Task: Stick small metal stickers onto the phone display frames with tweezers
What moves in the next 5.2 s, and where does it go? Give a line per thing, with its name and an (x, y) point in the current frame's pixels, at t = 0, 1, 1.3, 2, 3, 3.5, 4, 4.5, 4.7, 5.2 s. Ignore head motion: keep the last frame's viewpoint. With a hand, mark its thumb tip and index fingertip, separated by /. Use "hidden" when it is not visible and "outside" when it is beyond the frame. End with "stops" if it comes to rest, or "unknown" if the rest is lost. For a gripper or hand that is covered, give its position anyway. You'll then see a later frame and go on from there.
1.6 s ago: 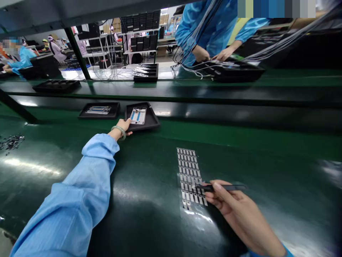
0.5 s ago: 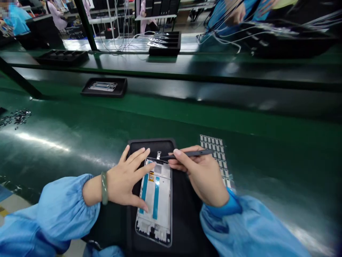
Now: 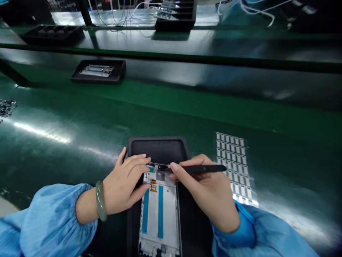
black tweezers: (195, 168) (191, 171) (192, 174) (190, 169) (188, 180) (186, 180) (180, 174) (183, 169) (192, 168) (185, 172)
left hand: (147, 182)/(152, 172) (148, 184)/(157, 174) (151, 184)/(158, 172) (152, 184)/(157, 169) (152, 184)/(157, 168) stops
right hand: (171, 163)/(179, 168) (170, 165)/(175, 168) (171, 167)/(178, 167) (167, 166)/(174, 163) (166, 171)/(169, 170) (165, 170)/(166, 170) (163, 166)/(163, 166) (164, 162)/(166, 162) (166, 163)/(172, 162) (162, 164)/(166, 164)

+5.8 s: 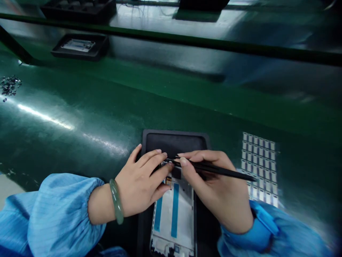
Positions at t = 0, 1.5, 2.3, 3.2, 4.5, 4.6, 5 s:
black tweezers: (214, 169) (210, 168) (224, 169) (213, 170) (212, 180) (214, 179) (265, 170)
phone display frame with blue strips: (174, 209) (174, 209) (174, 209) (174, 209) (174, 209) (174, 209) (189, 231)
left hand: (171, 185)/(173, 165) (172, 192)/(173, 165) (172, 191)/(174, 165) (171, 191)/(173, 164) (172, 190)/(173, 164) (171, 190)/(174, 165) (173, 206)/(186, 177)
right hand: (182, 161)/(189, 159) (184, 158)/(188, 160) (187, 160)/(195, 158) (181, 162)/(186, 159) (181, 165)/(187, 165) (182, 164)/(189, 165) (239, 153)/(237, 155)

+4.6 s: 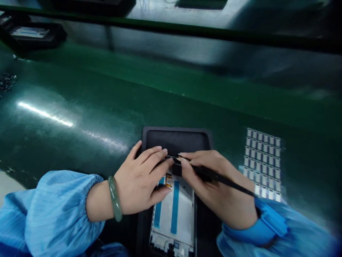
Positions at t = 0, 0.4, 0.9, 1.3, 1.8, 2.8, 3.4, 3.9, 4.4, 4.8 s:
black tweezers: (216, 177) (272, 169) (242, 169) (236, 168) (293, 169) (223, 182) (215, 176) (209, 167) (197, 157) (198, 157)
phone display frame with blue strips: (174, 206) (194, 237) hidden hidden (184, 241) (180, 218) stops
left hand: (171, 188)/(174, 162) (173, 205)/(187, 176) unknown
right hand: (183, 162)/(190, 163) (244, 151)/(241, 152) (216, 156)/(213, 156) (211, 157)/(208, 156) (234, 152)/(249, 148) (181, 169)/(190, 169) (178, 165)/(184, 166) (176, 160)/(180, 161) (172, 154)/(174, 155) (173, 155)/(175, 155)

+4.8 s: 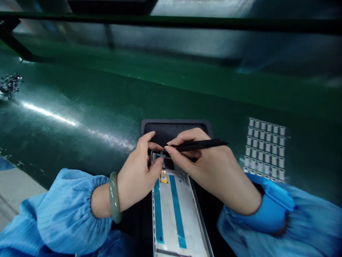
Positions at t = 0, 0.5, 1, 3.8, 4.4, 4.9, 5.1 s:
black tweezers: (196, 146) (197, 145) (206, 161) outside outside (274, 244) outside
black plastic tray: (178, 190) (178, 190) (178, 190) (169, 119) (165, 48) (212, 29) (212, 29)
phone display frame with blue strips: (177, 203) (183, 207) (194, 235) (180, 122) (165, 39) (201, 19) (201, 19)
black plastic tray: hidden hidden hidden outside outside (266, 148) (252, 170)
phone display frame with blue strips and yellow tab: hidden hidden hidden outside outside (281, 148) (268, 176)
left hand: (159, 159)/(155, 133) (158, 157)/(155, 134) (159, 156)/(160, 140) (195, 135)/(191, 125) (164, 75)/(163, 65) (217, 146)/(230, 136) (198, 184)/(230, 180)
right hand: (172, 145)/(173, 145) (173, 144)/(177, 143) (175, 154)/(179, 155) outside (332, 102)/(325, 96) (214, 184)/(203, 175) (226, 251)/(218, 226)

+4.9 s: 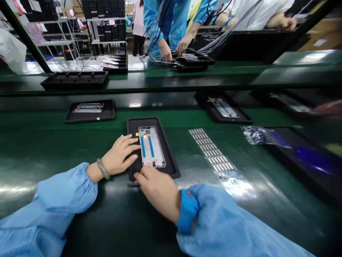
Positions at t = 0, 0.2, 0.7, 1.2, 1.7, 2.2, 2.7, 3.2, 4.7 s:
black tweezers: (164, 199) (152, 231) (213, 195) (218, 183) (207, 181) (198, 171) (157, 170) (158, 174) (161, 170)
black plastic tray: (152, 148) (148, 162) (139, 199) stops
phone display frame with blue strips and yellow tab: (151, 146) (148, 162) (141, 200) (141, 204) stops
sheet of small metal stickers: (213, 153) (213, 153) (196, 158) (178, 161) (176, 157) stops
small metal sticker: hidden hidden hidden hidden (184, 189) (168, 169) (132, 170) (131, 174) (129, 172)
left hand: (135, 156)/(140, 148) (134, 186)/(146, 174) (109, 237)/(137, 219) (186, 237)/(189, 196) (189, 232)/(189, 200) (141, 183)/(142, 167) (132, 197)/(130, 178) (133, 198)/(130, 181) (133, 191)/(133, 181)
right hand: (141, 181)/(135, 178) (149, 223)/(140, 207) (215, 201)/(209, 187) (204, 171)/(203, 176) (190, 174)/(194, 175) (188, 167)/(187, 166) (141, 169)/(148, 170) (140, 175)/(146, 175) (143, 170)/(147, 165)

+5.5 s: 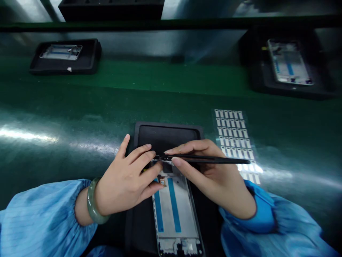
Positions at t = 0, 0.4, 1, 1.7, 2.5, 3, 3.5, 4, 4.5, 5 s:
black tweezers: (206, 159) (205, 163) (208, 164) (206, 169) (201, 167) (198, 165) (202, 164) (199, 166) (190, 160) (202, 159)
left hand: (163, 185)/(162, 166) (163, 185)/(162, 165) (163, 185)/(162, 165) (162, 184)/(161, 164) (163, 192)/(161, 166) (163, 193)/(160, 166) (163, 192)/(162, 165) (162, 192)/(161, 165) (161, 188)/(161, 164) (161, 187)/(163, 165)
right hand: (174, 158)/(176, 150) (173, 162)/(174, 153) (175, 159)/(177, 154) (174, 161)/(176, 157) (170, 162)/(171, 156) (168, 160)/(169, 154) (172, 160)/(175, 155) (170, 160)/(173, 156) (170, 156)/(165, 154) (172, 156)/(174, 151)

